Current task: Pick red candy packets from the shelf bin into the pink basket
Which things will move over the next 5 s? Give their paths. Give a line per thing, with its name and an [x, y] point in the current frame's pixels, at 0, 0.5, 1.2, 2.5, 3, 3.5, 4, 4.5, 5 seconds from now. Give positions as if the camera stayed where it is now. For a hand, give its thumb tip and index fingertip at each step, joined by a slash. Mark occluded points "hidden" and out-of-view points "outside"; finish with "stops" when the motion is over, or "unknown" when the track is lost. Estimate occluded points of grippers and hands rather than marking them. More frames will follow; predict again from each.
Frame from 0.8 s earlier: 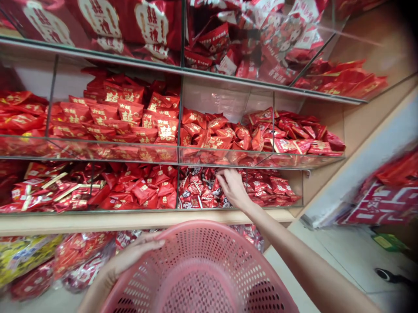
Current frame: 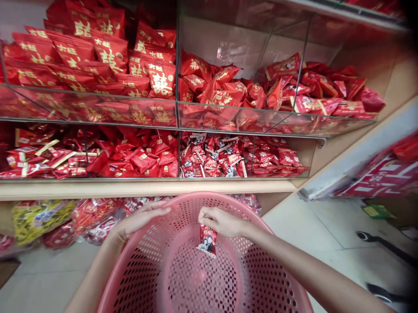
pink plastic basket: [202, 261] [200, 260] [200, 242] [199, 255] [199, 258] [198, 247] [202, 238] [201, 237] [202, 243]
red candy packet with couple picture: [208, 240] [200, 244] [194, 236] stops
red candy packet with couple picture: hidden hidden hidden [216, 203] [211, 235] stops
red candy packet with couple picture: hidden hidden hidden hidden hidden hidden hidden [247, 154] [229, 214]
left hand: [172, 210]/[177, 207] [170, 211]/[175, 209] [165, 210]/[168, 208] [166, 210]/[171, 209] [168, 210]/[173, 208] stops
right hand: [201, 221]/[203, 226] [196, 234]/[192, 226] [207, 213]/[205, 199] [234, 196]/[235, 201] [217, 220]/[215, 223] [218, 217]/[210, 218] [243, 167]/[246, 171] [252, 159]/[253, 164] [255, 223]/[240, 217]

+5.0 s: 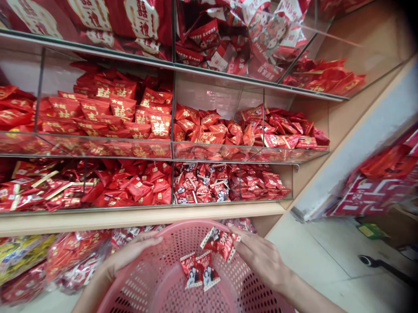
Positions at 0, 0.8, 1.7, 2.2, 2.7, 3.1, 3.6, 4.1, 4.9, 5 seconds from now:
pink plastic basket: [196, 278] [190, 294] [191, 298] [189, 299] [190, 290] [192, 281] [196, 280] [194, 289] [190, 298] [192, 296]
red candy packet with couple picture: [208, 270] [206, 269] [206, 266] [201, 265] [200, 262] [199, 259] [198, 261] [199, 259] hidden hidden
red candy packet with couple picture: [221, 242] [225, 267] [208, 302] [205, 285] [201, 269] [209, 272] [208, 274] [207, 273] [209, 279] [206, 279]
right hand: [245, 250]/[231, 244] [219, 243]/[214, 253] [215, 309]/[209, 295] [199, 285]/[199, 261] [198, 263]/[197, 242] [203, 230]/[208, 227] [211, 185]/[201, 182] [208, 185]/[201, 182] [189, 255]/[193, 263] [184, 259]/[190, 262]

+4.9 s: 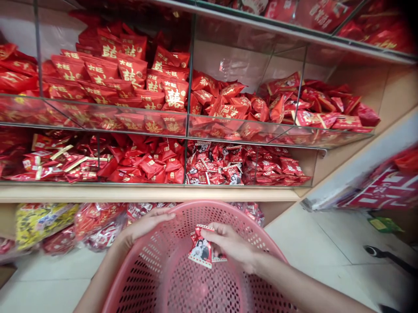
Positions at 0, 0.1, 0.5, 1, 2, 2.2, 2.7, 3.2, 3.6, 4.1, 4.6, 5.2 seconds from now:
pink plastic basket: [201, 267] [204, 265] [201, 266] [200, 253] [205, 252] [205, 251] [205, 247] [206, 240] [206, 239] [207, 241] stops
red candy packet with couple picture: [202, 247] [200, 243] [187, 250] stops
red and white candy packet: hidden hidden hidden hidden [213, 165] [222, 166] [226, 166] [230, 171] [231, 164] [224, 166] [223, 153] hidden
left hand: [176, 215]/[181, 214] [177, 215]/[181, 214] [176, 216]/[180, 214] [176, 215]/[181, 213] [175, 215]/[179, 213] [174, 214]/[177, 212] [175, 214]/[180, 213] [173, 214]/[176, 212] [172, 214]/[173, 211] [174, 213]/[176, 212] stops
right hand: [200, 231]/[204, 238] [195, 234]/[200, 237] [183, 247]/[186, 245] [195, 209]/[190, 206] [225, 162]/[226, 168] [232, 162]/[234, 167] [233, 180]/[228, 176] [236, 183]/[232, 177] [242, 164]/[244, 169] [233, 167]/[236, 168] [232, 156]/[232, 153] [216, 149]/[217, 142]

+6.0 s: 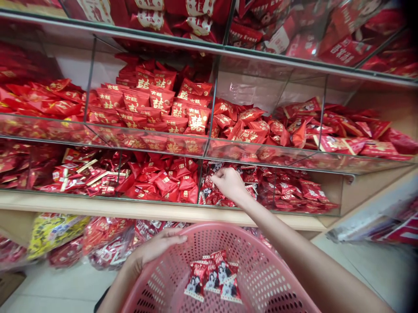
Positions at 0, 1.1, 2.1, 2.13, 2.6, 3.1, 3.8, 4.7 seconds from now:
pink plastic basket: [217, 278] outside outside outside outside outside [218, 293] [219, 290]
red candy packet with couple picture: [221, 264] hidden hidden hidden hidden hidden [240, 273] [241, 273]
red candy packet with couple picture: [231, 284] [232, 287] [228, 282] [228, 282] [224, 277] [227, 278] [230, 280] [231, 279]
right hand: [214, 177]/[215, 183] [210, 252]/[212, 259] [243, 302]/[216, 262] [244, 298]/[216, 262] [231, 303]/[215, 253] [206, 291]/[201, 246] [229, 239]/[224, 215] [244, 195]/[256, 183]

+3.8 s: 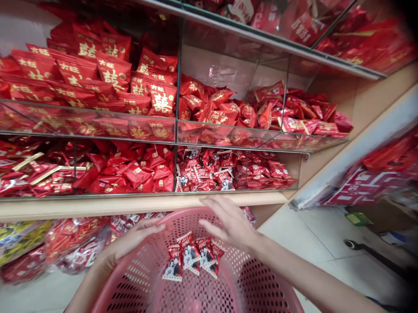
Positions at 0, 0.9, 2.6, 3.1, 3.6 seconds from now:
pink plastic basket: [196, 271] [197, 268] [196, 281] stops
red candy packet with couple picture: hidden hidden [224, 246] [214, 245] [216, 249]
right hand: [204, 221]/[199, 201] [220, 180]/[231, 167] [223, 252]/[224, 241] [215, 248]/[217, 240] [225, 248]/[224, 251]

